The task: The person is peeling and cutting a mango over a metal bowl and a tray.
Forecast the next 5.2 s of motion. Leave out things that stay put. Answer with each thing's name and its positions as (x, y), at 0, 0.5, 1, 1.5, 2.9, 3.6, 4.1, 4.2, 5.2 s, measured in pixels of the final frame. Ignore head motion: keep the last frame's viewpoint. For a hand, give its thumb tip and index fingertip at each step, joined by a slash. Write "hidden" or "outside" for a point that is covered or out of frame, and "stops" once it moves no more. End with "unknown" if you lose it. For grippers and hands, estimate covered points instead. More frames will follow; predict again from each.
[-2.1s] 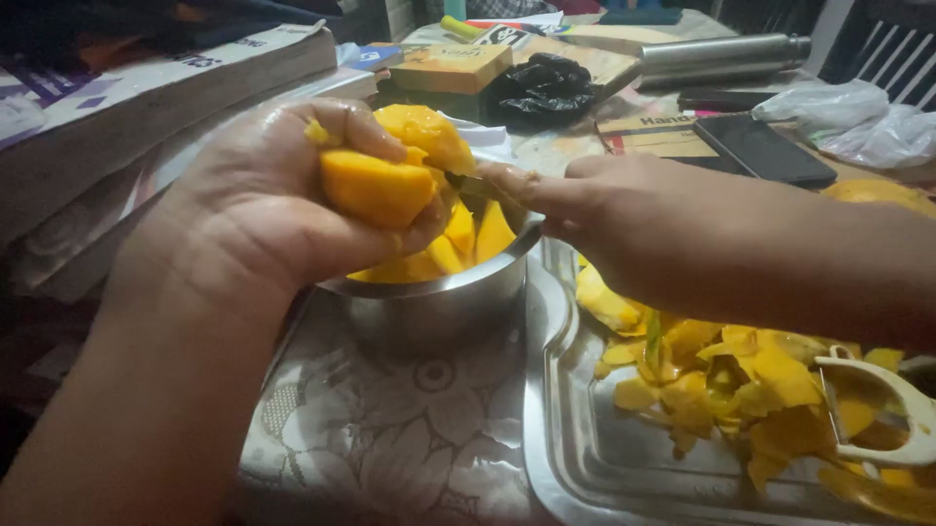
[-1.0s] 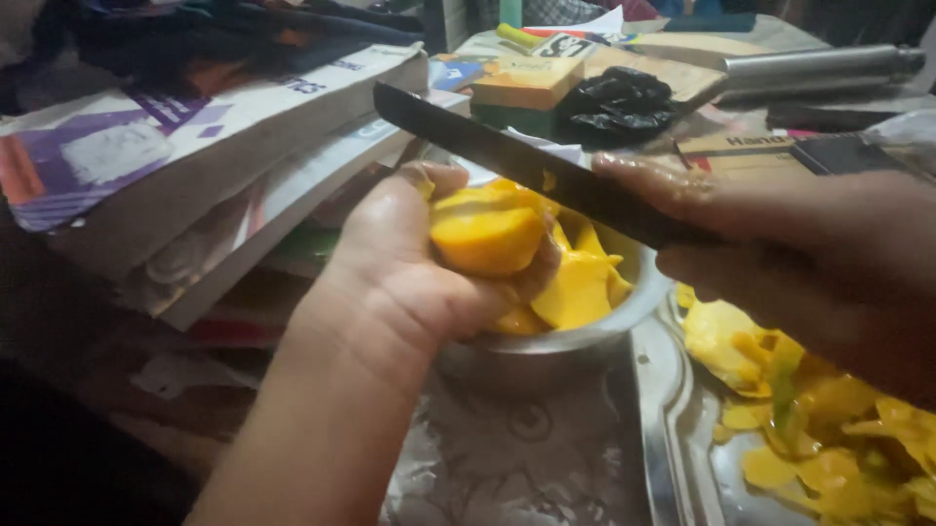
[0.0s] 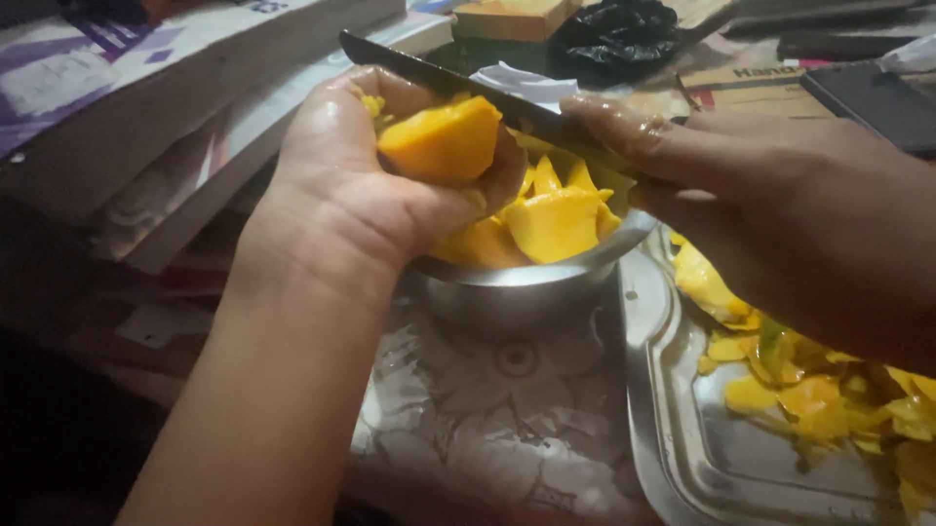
peeled mango: (442, 140) (474, 149) (499, 132) (505, 111) (442, 97) (469, 98) (447, 117) (452, 117) (468, 88)
black kitchen knife: (526, 117) (546, 123) (549, 114) (551, 97) (550, 103) (597, 86) (579, 106) (590, 101) (600, 50)
left hand: (514, 177)/(467, 77) (517, 205)/(486, 106) (505, 193)/(505, 85) (524, 178)/(531, 64) (515, 55)/(487, 96) (516, 66)/(505, 92) (513, 75)/(501, 96) (517, 67)/(503, 91) (543, 30)/(549, 83)
right hand: (634, 208)/(573, 115) (668, 211)/(591, 123) (690, 201)/(588, 116) (680, 203)/(578, 96) (670, 241)/(586, 106) (727, 229)/(635, 89) (723, 243)/(618, 111) (725, 229)/(628, 103) (645, 180)/(624, 113)

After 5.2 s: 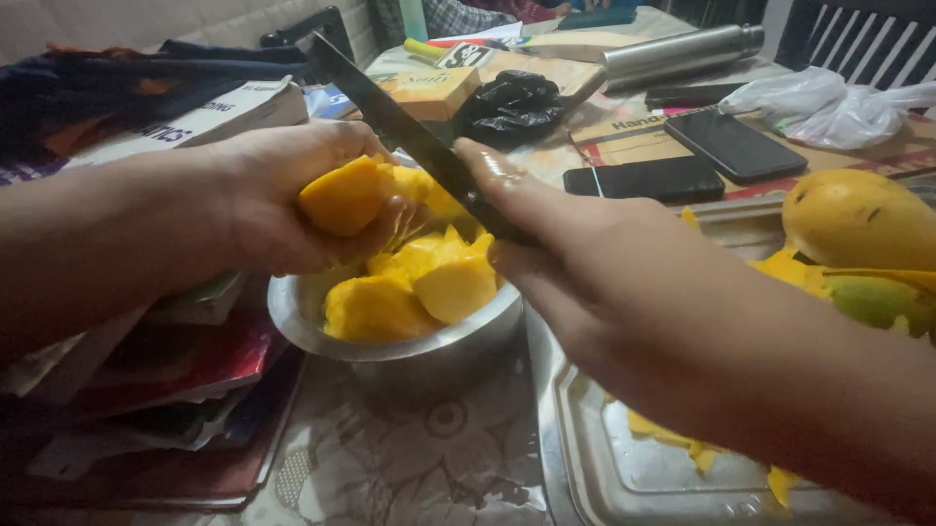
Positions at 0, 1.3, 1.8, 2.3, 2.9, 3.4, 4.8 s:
peeled mango: (352, 194) (390, 180) (386, 193) (389, 193) (398, 202) (393, 203) (377, 207)
black kitchen knife: (439, 164) (446, 167) (446, 187) (450, 189) hidden hidden (442, 167)
left hand: (406, 140)/(427, 178) (417, 140)/(447, 161) (421, 152)/(448, 170) (419, 149)/(447, 173) (420, 164)/(440, 182) (417, 153)/(434, 169) (419, 171)/(431, 164)
right hand: (495, 265)/(478, 205) (559, 285)/(476, 147) (572, 306)/(473, 171) (563, 290)/(470, 165) (553, 276)/(479, 183) (532, 265)/(454, 158) (501, 247)/(469, 175)

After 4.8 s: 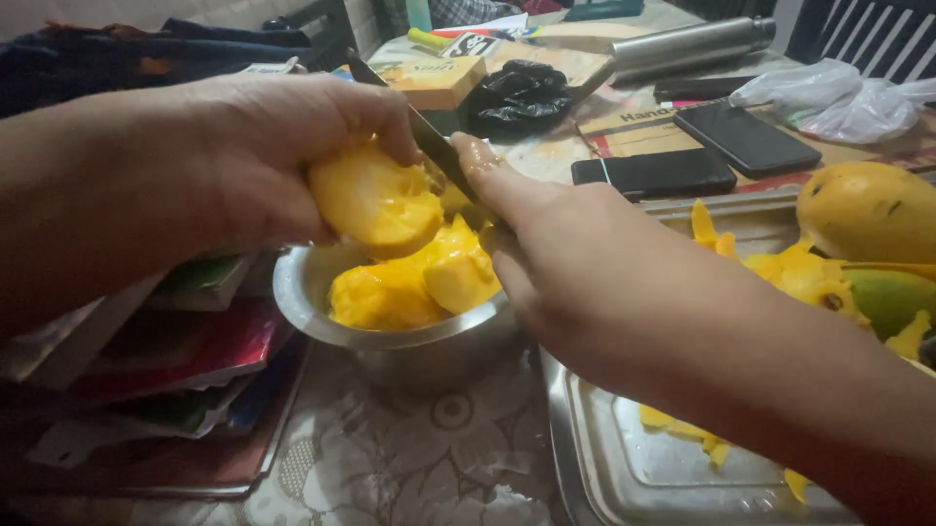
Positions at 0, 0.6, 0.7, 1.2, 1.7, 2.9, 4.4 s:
peeled mango: (376, 194) (372, 191) (360, 195) (376, 192) (383, 140) (385, 120) (387, 181)
black kitchen knife: (442, 153) (428, 162) (422, 168) (453, 163) (472, 160) (461, 142) (476, 184)
left hand: (419, 159)/(430, 152) (422, 152)/(437, 149) (415, 149)/(426, 154) (428, 148)/(440, 158) (409, 77)/(444, 123) (420, 108)/(473, 123) (453, 151)/(474, 158)
right hand: (500, 234)/(469, 163) (513, 238)/(448, 136) (540, 283)/(458, 163) (512, 240)/(473, 171) (499, 231)/(477, 129) (463, 207)/(436, 150) (492, 229)/(449, 141)

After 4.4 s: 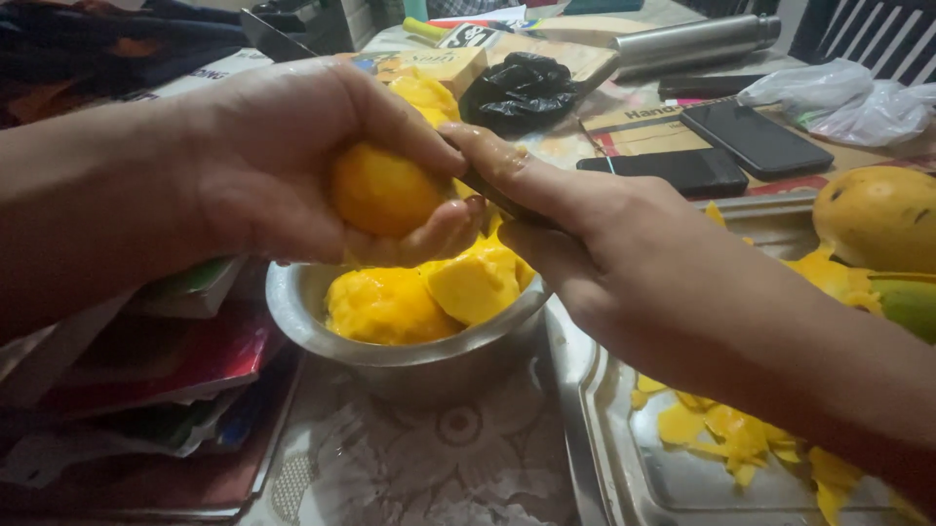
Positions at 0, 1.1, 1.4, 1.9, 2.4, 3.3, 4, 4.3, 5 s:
peeled mango: (390, 181) (386, 140) (387, 152) (396, 159) (397, 160) (382, 144) (373, 136) (388, 161) (389, 140)
black kitchen knife: (486, 187) (508, 147) (487, 162) (479, 150) (487, 152) (489, 150) (476, 126) (460, 121) hidden
left hand: (461, 151)/(482, 159) (444, 99)/(480, 110) (454, 131)/(479, 137) (465, 125)/(491, 124) (464, 127)/(479, 112) (442, 116)/(469, 115) (441, 107)/(470, 109) (450, 133)/(469, 127) (437, 103)/(490, 124)
right hand: (502, 235)/(457, 141) (569, 212)/(493, 105) (516, 234)/(477, 119) (538, 231)/(478, 110) (576, 232)/(477, 111) (529, 223)/(468, 107) (521, 218)/(476, 93) (546, 213)/(482, 113) (569, 176)/(463, 111)

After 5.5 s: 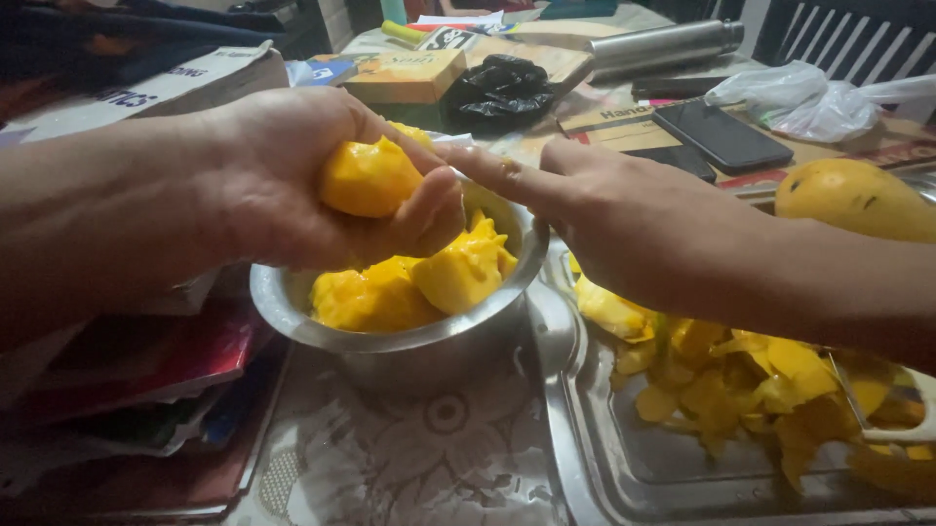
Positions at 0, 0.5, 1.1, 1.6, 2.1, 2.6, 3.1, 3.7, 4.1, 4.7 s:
peeled mango: (371, 174) (370, 178) (367, 193) (364, 180) (370, 190) (363, 197) (365, 196) (349, 180) (337, 199) (329, 186)
black kitchen knife: hidden hidden hidden hidden hidden (447, 173) (483, 194) (440, 179) (417, 177) (441, 180)
left hand: (423, 155)/(458, 185) (430, 166)/(452, 195) (431, 181)/(456, 211) (422, 168)/(458, 208) (434, 178)/(460, 220) (422, 182)/(442, 227) (416, 164)/(425, 197) (387, 148)/(427, 174) (383, 156)/(393, 200) (379, 155)/(395, 194)
right hand: (554, 205)/(441, 157) (569, 218)/(450, 153) (557, 218)/(426, 160) (605, 222)/(449, 157) (601, 242)/(443, 165) (525, 248)/(427, 147) (513, 266)/(474, 170) (545, 235)/(448, 145) (535, 228)/(431, 144) (504, 243)/(448, 150)

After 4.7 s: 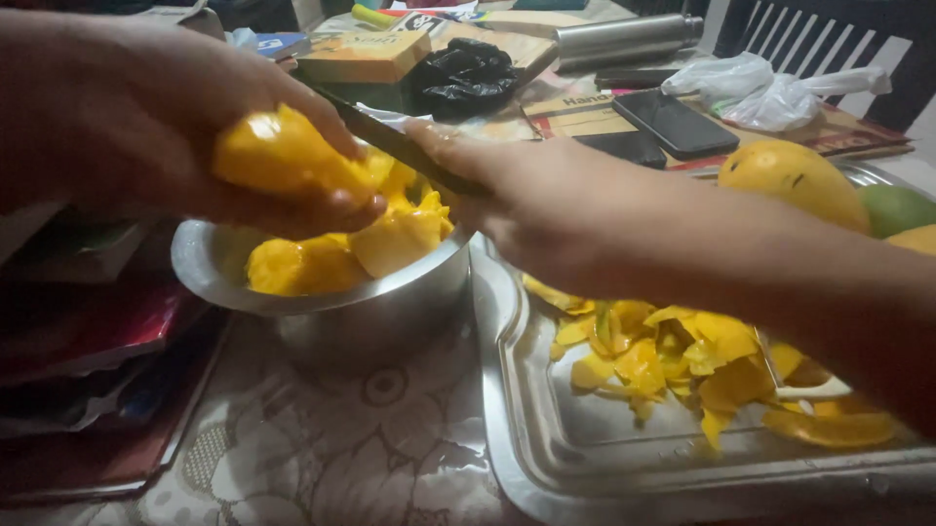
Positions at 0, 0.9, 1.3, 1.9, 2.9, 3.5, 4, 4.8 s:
peeled mango: (290, 158) (286, 141) (286, 153) (299, 142) (338, 169) (358, 129) (355, 133) (340, 127)
black kitchen knife: (402, 150) (410, 119) (392, 148) hidden (427, 89) (412, 61) (425, 59) (426, 121)
left hand: (342, 127)/(360, 170) (172, 133)/(210, 133) (354, 136)/(375, 143) (382, 121)/(399, 130) (355, 112)/(381, 149) (321, 80)/(393, 99) (368, 89)/(437, 82) (380, 109)/(422, 99)
right hand: (465, 216)/(411, 121) (458, 201)/(412, 78) (453, 228)/(387, 111) (512, 236)/(395, 119) (456, 159)/(403, 31) (432, 147)/(400, 27) (435, 129)/(396, 22) (486, 160)/(501, 166)

